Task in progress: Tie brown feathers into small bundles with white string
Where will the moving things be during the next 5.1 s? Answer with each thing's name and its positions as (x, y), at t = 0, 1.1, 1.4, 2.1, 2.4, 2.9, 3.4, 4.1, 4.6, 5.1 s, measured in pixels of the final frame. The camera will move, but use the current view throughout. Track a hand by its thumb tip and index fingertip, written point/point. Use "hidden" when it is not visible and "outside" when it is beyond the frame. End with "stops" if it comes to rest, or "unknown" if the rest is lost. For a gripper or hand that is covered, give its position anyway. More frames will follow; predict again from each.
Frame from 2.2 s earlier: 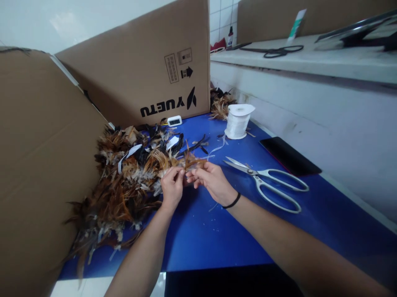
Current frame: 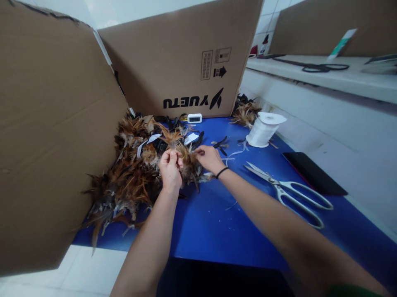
bundle of brown feathers: (175, 150) (190, 153) (190, 154) (191, 157) (195, 158) (208, 159) (199, 153) (201, 149) (219, 162) (217, 160)
left hand: (175, 149)/(177, 155) (195, 158)/(192, 162) (193, 158)/(190, 163) (199, 159)/(195, 162) (198, 157)/(193, 162) (215, 166)/(211, 170) (204, 158)/(198, 163) (201, 157)/(198, 161) (225, 173)/(219, 176) (219, 170)/(216, 174)
right hand: (196, 155)/(194, 155) (201, 141)/(204, 144) (205, 141)/(207, 144) (207, 141)/(210, 145) (224, 140)/(225, 144) (243, 146)/(243, 149) (254, 152)/(253, 156) (253, 155)/(250, 158) (249, 157)/(246, 161) (224, 173)/(223, 167)

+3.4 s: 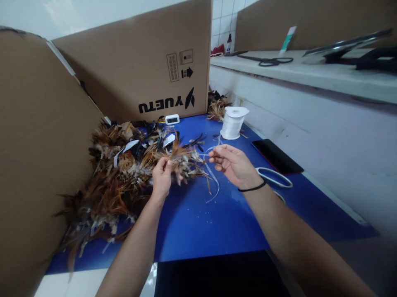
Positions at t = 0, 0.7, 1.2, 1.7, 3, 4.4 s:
bundle of brown feathers: (170, 155) (171, 152) (190, 161) (188, 159) (193, 164) (187, 160)
left hand: (175, 160)/(172, 165) (171, 159)/(170, 163) (196, 171)/(192, 174) (191, 169)/(189, 173) (187, 174)/(192, 171) (184, 165)/(182, 168)
right hand: (215, 148)/(216, 151) (215, 150)/(215, 154) (212, 153)/(211, 157) (195, 171)/(195, 165) (197, 165)/(199, 167) (212, 152)/(211, 157)

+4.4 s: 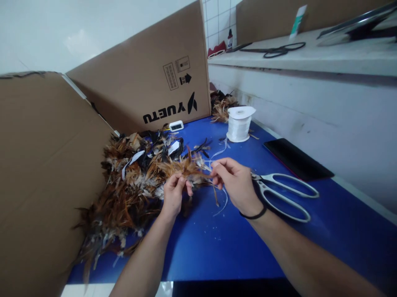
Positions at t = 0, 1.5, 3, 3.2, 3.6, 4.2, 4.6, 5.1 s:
bundle of brown feathers: (188, 172) (160, 164) (188, 171) stops
left hand: (185, 177)/(184, 180) (166, 171)/(166, 175) (190, 179)/(190, 185) (190, 179)/(189, 185) (191, 179)/(192, 186) (192, 179)/(193, 186) (193, 180)/(193, 187) (190, 178)/(190, 187)
right hand: (213, 163)/(213, 168) (189, 203)/(188, 206) (196, 184)/(191, 185) (199, 179)/(195, 179) (198, 180)/(195, 178) (198, 181)/(195, 182) (198, 181)/(195, 182) (198, 179)/(198, 179)

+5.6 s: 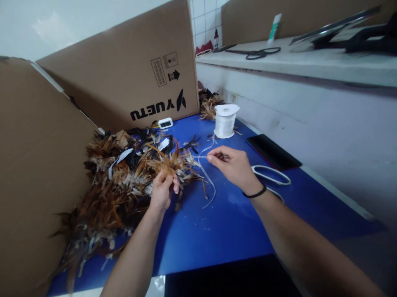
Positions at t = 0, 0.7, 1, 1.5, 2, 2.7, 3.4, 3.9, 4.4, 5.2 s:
bundle of brown feathers: (171, 166) (165, 163) (166, 167) (156, 165) (138, 162) (136, 163) (138, 161) (147, 161) (165, 166) (174, 169)
white string: (205, 172) (204, 169) (205, 162) (206, 164) (199, 153) stops
small grey-brown feather: hidden hidden hidden hidden hidden hidden (174, 172) (202, 159) (201, 168) (198, 162)
left hand: (174, 173)/(174, 178) (170, 171)/(169, 177) (170, 172)/(171, 179) (160, 168)/(160, 174) (143, 164)/(144, 170) (139, 165)/(141, 173) (143, 166)/(140, 172) (154, 167)/(153, 172) (171, 172)/(171, 177) (181, 175)/(179, 183)
right hand: (210, 157)/(208, 158) (213, 176)/(214, 181) (217, 170)/(216, 172) (218, 168)/(214, 166) (186, 186)/(184, 188) (171, 167)/(166, 165) (171, 174)/(174, 175) (203, 163)/(205, 165) (201, 169)/(202, 164) (202, 168)/(200, 168)

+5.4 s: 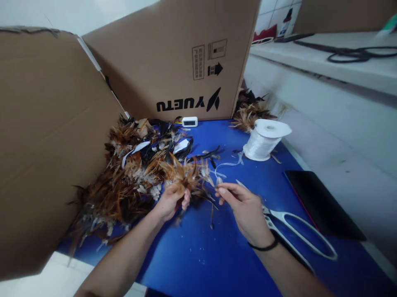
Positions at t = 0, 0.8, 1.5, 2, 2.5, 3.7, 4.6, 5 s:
bundle of brown feathers: (184, 177) (184, 177) (190, 182) (190, 182) (191, 183) (183, 183) (175, 175) (177, 176)
white string: (220, 167) (220, 167) (220, 167) (220, 167) (220, 167) (220, 167) (221, 180) (215, 179)
small grey-brown feather: (218, 183) (198, 186) (197, 192) (195, 194) (195, 194) hidden hidden hidden
left hand: (187, 188)/(186, 197) (187, 190)/(185, 195) (193, 196)/(190, 200) (193, 197)/(191, 202) (194, 199)/(192, 204) (184, 190)/(182, 196) (178, 185)/(178, 189) (180, 187)/(180, 192)
right hand: (220, 189)/(218, 187) (199, 189)/(202, 187) (201, 193)/(201, 189) (200, 196)/(201, 191) (201, 196)/(199, 194) (230, 181)/(228, 180) (243, 201)/(238, 196) (228, 202)/(221, 196)

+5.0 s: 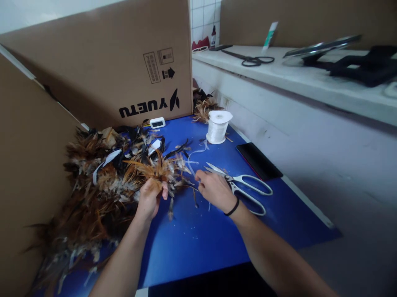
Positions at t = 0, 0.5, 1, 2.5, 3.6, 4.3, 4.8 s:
bundle of brown feathers: (158, 174) (165, 176) (172, 179) (172, 177) (177, 178) stops
white string: (191, 167) (193, 171) (191, 172) (203, 167) (206, 166) (203, 163) (203, 163)
left hand: (163, 183)/(164, 187) (172, 186)/(171, 189) (177, 189)/(174, 193) (171, 184)/(172, 192) (177, 191)/(179, 194) (171, 185)/(173, 188) (171, 186)/(175, 184)
right hand: (205, 183)/(198, 180) (195, 177)/(188, 175) (188, 177)/(191, 173) (183, 192)/(182, 197) (184, 191)/(181, 196) (177, 186)/(175, 186) (178, 185)/(174, 187)

